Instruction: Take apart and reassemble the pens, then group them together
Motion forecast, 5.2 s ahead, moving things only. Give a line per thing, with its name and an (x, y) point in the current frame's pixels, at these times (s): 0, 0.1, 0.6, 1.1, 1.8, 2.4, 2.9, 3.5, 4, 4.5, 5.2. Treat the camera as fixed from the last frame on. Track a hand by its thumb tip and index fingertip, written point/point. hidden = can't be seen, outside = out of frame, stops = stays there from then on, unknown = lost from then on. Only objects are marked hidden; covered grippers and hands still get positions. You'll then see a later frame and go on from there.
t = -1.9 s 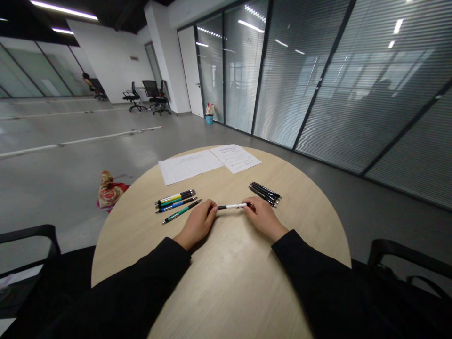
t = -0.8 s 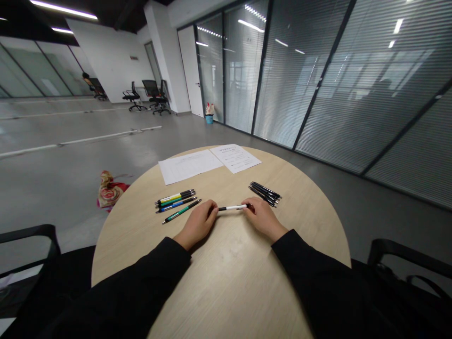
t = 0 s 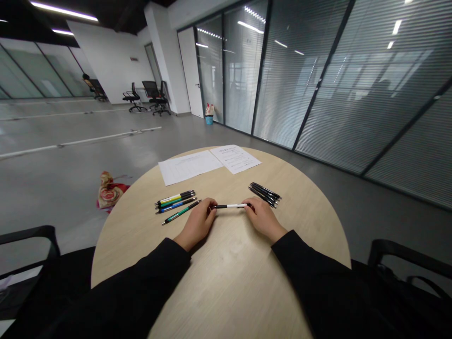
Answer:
left hand: (216, 210)/(217, 208) (216, 210)/(217, 208) (219, 212)/(219, 213) (217, 205)/(215, 219) (215, 206)/(215, 209) (216, 212)/(217, 209) (216, 208)/(214, 221) (218, 208)/(217, 215) (218, 204)/(217, 211) (218, 209)/(215, 207) (212, 203)/(209, 202)

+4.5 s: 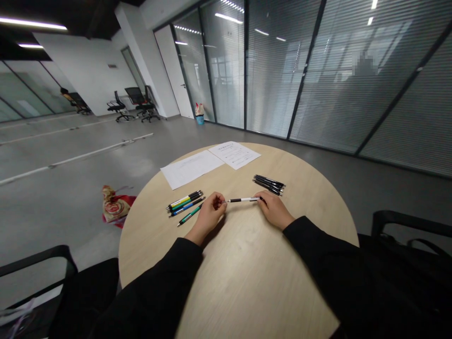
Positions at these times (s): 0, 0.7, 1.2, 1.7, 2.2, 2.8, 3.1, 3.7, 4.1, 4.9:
thin ink refill: hidden (228, 196) (231, 191) (229, 194) (227, 200) (229, 202) (231, 203) (218, 194) (224, 197) (230, 201)
left hand: (227, 205)/(224, 203) (220, 200)/(217, 200) (226, 207)/(228, 207) (226, 207)/(227, 202) (227, 204)/(229, 200) (226, 205)/(231, 202) (228, 205)/(231, 205) (212, 197)/(213, 199) (218, 200)/(219, 201) (223, 202)/(224, 204)

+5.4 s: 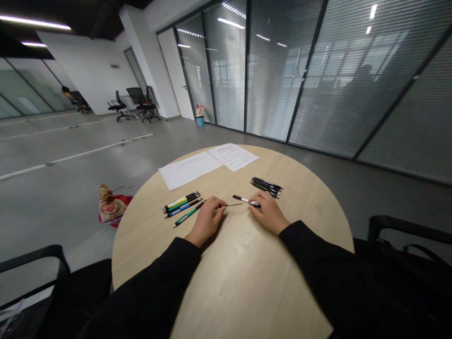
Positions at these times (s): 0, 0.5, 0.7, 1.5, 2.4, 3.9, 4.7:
left hand: (224, 207)/(227, 209) (227, 209)/(230, 211) (227, 209)/(230, 211) (225, 208)/(228, 209) (220, 203)/(222, 205) stops

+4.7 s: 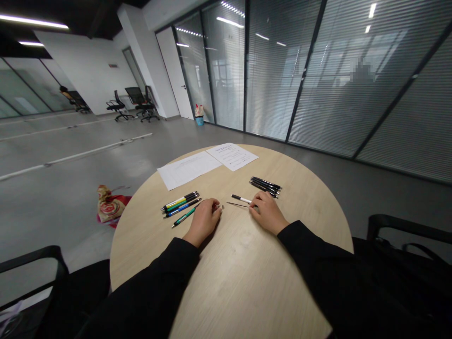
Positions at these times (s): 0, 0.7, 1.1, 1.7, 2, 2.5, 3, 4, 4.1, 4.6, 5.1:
thin ink refill: (237, 204) (237, 205) (237, 205) (238, 205) (238, 206) (238, 206) (238, 206) (239, 219) stops
left hand: (220, 209)/(219, 206) (217, 211)/(220, 206) (217, 212)/(220, 207) (218, 212)/(220, 207) (218, 211)/(218, 202) (219, 213)/(214, 197) (228, 214)/(228, 201) (233, 216)/(235, 217) (233, 216)/(235, 218) (233, 214)/(233, 219) (231, 216)/(231, 218)

